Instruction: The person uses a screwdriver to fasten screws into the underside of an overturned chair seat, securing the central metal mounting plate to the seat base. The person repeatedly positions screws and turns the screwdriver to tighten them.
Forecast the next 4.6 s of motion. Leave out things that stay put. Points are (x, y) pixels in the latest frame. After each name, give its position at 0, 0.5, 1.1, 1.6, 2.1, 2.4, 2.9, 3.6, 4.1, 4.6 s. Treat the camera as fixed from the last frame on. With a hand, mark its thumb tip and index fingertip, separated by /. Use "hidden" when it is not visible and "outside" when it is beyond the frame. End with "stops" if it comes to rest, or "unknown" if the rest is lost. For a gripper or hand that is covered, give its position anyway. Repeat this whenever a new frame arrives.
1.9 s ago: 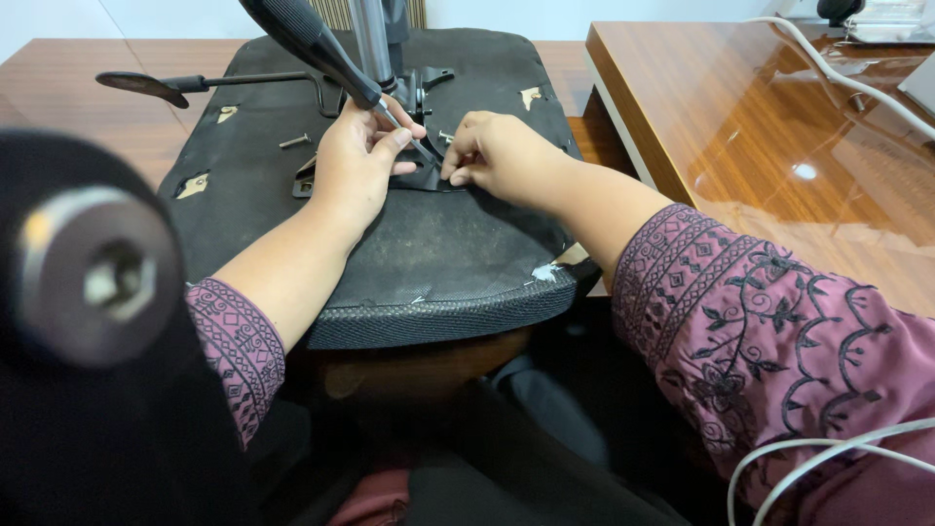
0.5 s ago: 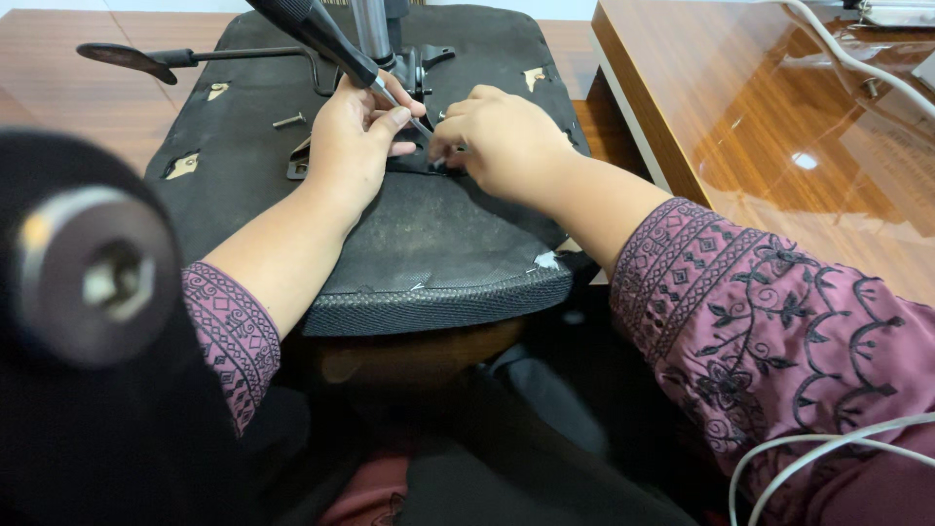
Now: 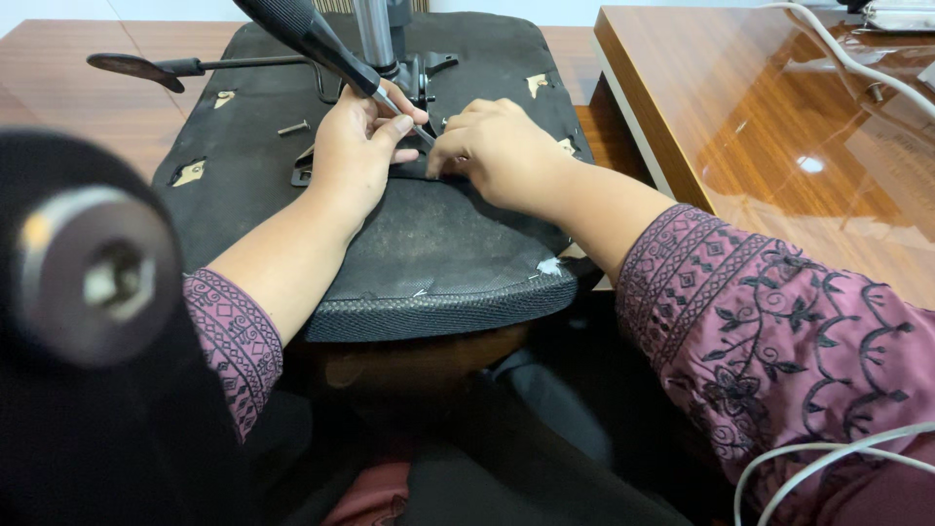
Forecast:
right hand: (463, 170)/(436, 175) (472, 158)/(460, 152) (465, 166)/(462, 164) (470, 164)/(455, 162) (462, 170)/(461, 157) (456, 168)/(456, 158) (462, 167)/(452, 157) (460, 157)/(457, 146) (477, 166)/(448, 169) (453, 172)/(456, 160)

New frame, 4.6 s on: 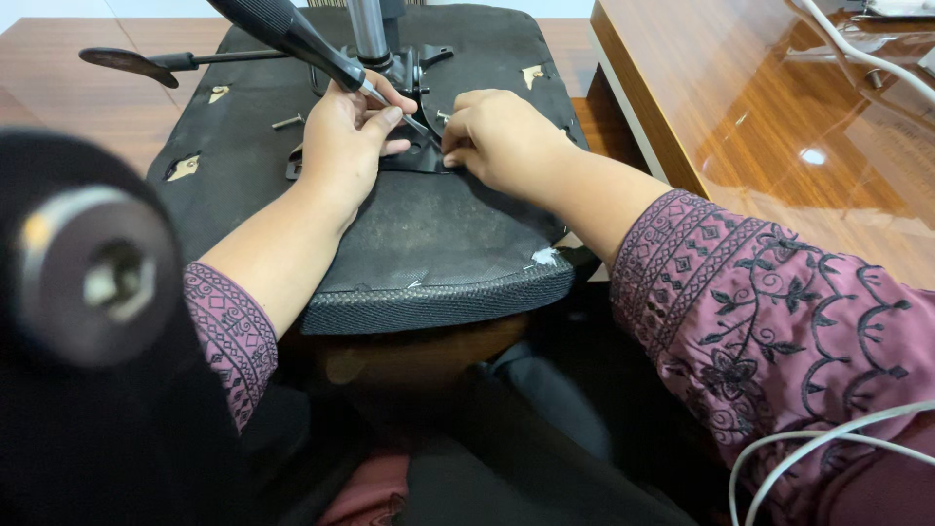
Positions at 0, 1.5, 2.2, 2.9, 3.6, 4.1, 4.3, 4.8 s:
black-handled screwdriver: (340, 69) (340, 74) (341, 75) (342, 74) (468, 129) (440, 131) stops
black metal mounting plate with cylinder and lever: (383, 82) (383, 82) (383, 82) (383, 82) (383, 82) (391, 97) stops
left hand: (397, 110)/(398, 97) (392, 112)/(392, 99) (393, 112)/(393, 100) (398, 111)/(396, 98) (364, 126)/(356, 94) (318, 151)/(325, 139) (316, 154)/(325, 139) (328, 136)/(319, 129)
right hand: (449, 164)/(451, 152) (466, 160)/(451, 162) (482, 179)/(505, 151) (416, 137)/(423, 102) (413, 106)/(421, 115) (436, 140)/(447, 111) (441, 134)/(452, 111) (444, 135)/(450, 113)

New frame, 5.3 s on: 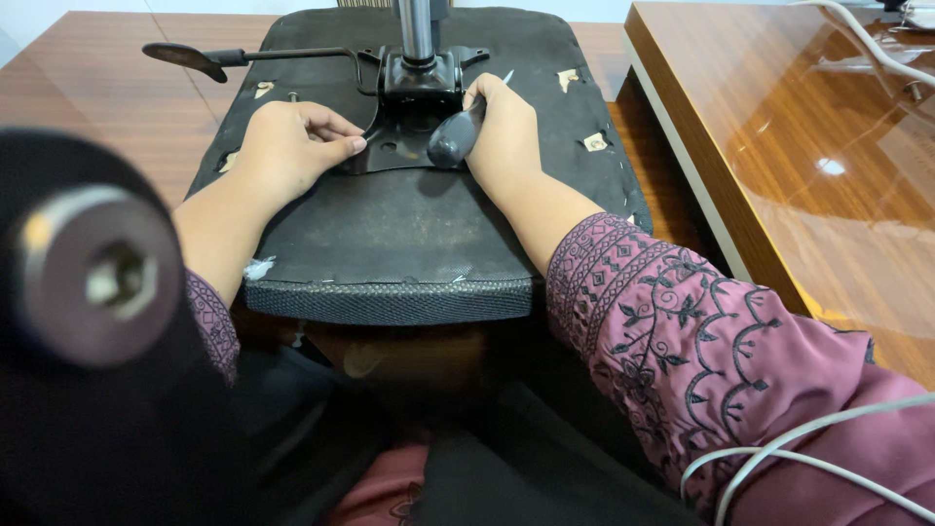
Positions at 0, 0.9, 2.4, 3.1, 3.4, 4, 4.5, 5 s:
black-handled screwdriver: (469, 121) (469, 127) (462, 144) (458, 141) (513, 128) (377, 134) (425, 118) (479, 117)
black padded chair seat: (416, 178) (416, 178) (437, 161) stops
left hand: (359, 145)/(355, 136) (352, 148)/(348, 144) (343, 151)/(340, 145) (315, 136)/(323, 134) (234, 127)/(254, 133) (238, 223)/(245, 188) (259, 224)/(262, 216) (267, 176)/(317, 139)
right hand: (468, 122)/(475, 107) (468, 123)/(472, 116) (461, 138)/(461, 134) (426, 128)/(458, 132) (463, 78)/(462, 102) (339, 141)/(331, 130) (378, 91)/(387, 103) (441, 126)/(484, 96)

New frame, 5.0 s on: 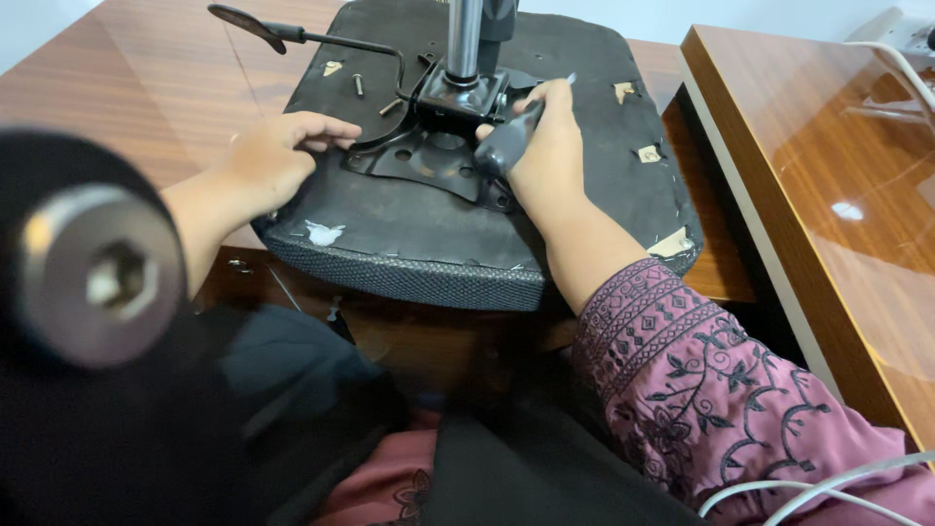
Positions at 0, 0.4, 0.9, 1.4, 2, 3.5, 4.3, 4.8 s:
black-handled screwdriver: (523, 124) (507, 139) (503, 136) (506, 132) (562, 109) (250, 56) (288, 28) (257, 59)
left hand: (306, 166)/(358, 132) (313, 165)/(357, 148) (311, 166)/(357, 145) (312, 160)/(360, 151) (270, 140)/(303, 103) (288, 185)/(289, 175) (252, 174)/(260, 156) (272, 203)/(284, 188)
right hand: (483, 130)/(531, 103) (504, 138)/(515, 128) (501, 137)/(515, 127) (504, 131)/(519, 126) (531, 90)/(520, 100) (236, 96)/(270, 125) (279, 90)/(287, 94) (255, 126)/(265, 132)

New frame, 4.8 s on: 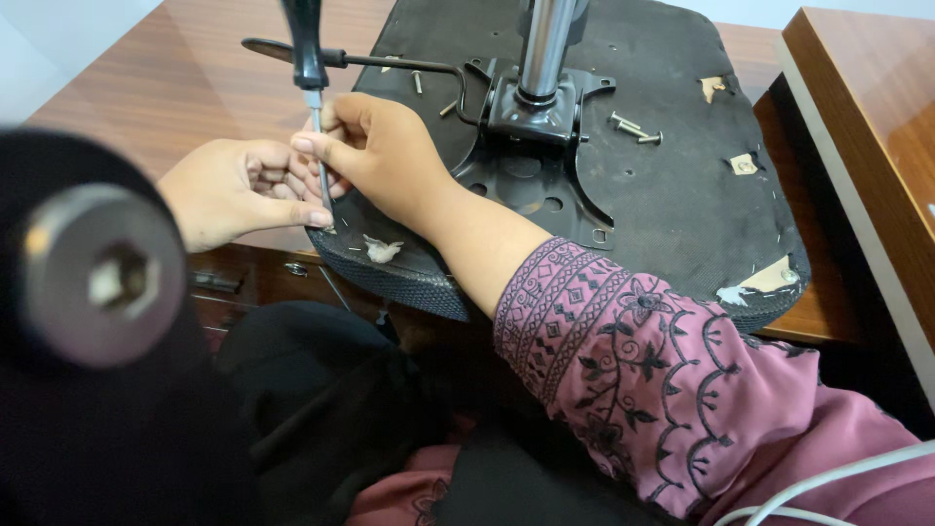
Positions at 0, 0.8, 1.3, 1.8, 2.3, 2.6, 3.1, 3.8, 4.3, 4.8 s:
black-handled screwdriver: (308, 66) (298, 73) (292, 78) (281, 82) (288, 75) (289, 76) (283, 89) (279, 90) (330, 70) (350, 72)
left hand: (318, 215)/(330, 198) (324, 217)/(323, 197) (316, 219)/(318, 206) (320, 214)/(324, 195) (322, 215)/(325, 207) (311, 197)/(321, 196) (228, 25)/(276, 57) (286, 66)/(282, 31) (321, 38)/(319, 67) (359, 58)/(321, 77)
right hand: (305, 136)/(313, 141) (292, 145)/(319, 144) (288, 151)/(312, 147) (287, 157)/(313, 142) (289, 131)/(303, 109) (290, 130)/(306, 112) (285, 146)/(319, 141) (295, 154)/(302, 154) (304, 124)/(325, 134) (318, 102)/(339, 110)

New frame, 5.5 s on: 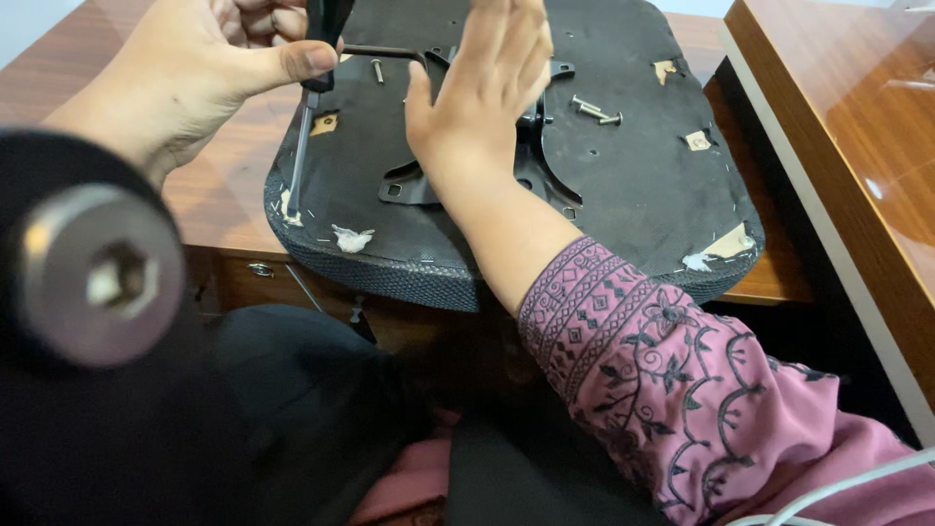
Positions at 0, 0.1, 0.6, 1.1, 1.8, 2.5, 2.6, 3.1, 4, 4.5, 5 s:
black-handled screwdriver: (320, 64) (321, 65) (314, 59) (319, 60) (315, 56) (323, 57) (313, 53) (273, 43) (185, 40) (223, 57) (216, 64)
left hand: (332, 59)/(297, 35) (327, 62)/(293, 37) (332, 50)/(293, 61) (327, 52)/(287, 57) (332, 52)/(298, 35) (315, 32)/(320, 26) (298, 37)/(307, 28) (270, 17)/(265, 25) outside/(150, 2) (213, 24)/(200, 12) (205, 43)/outside
right hand: (422, 67)/outside (441, 65)/outside (495, 73)/outside (485, 68)/outside (363, 77)/(423, 5) (314, 89)/(313, 71) (317, 86)/(307, 65) (273, 174)/(296, 137) (305, 188)/(292, 182) (286, 198)/(283, 185) (284, 205)/(288, 191)

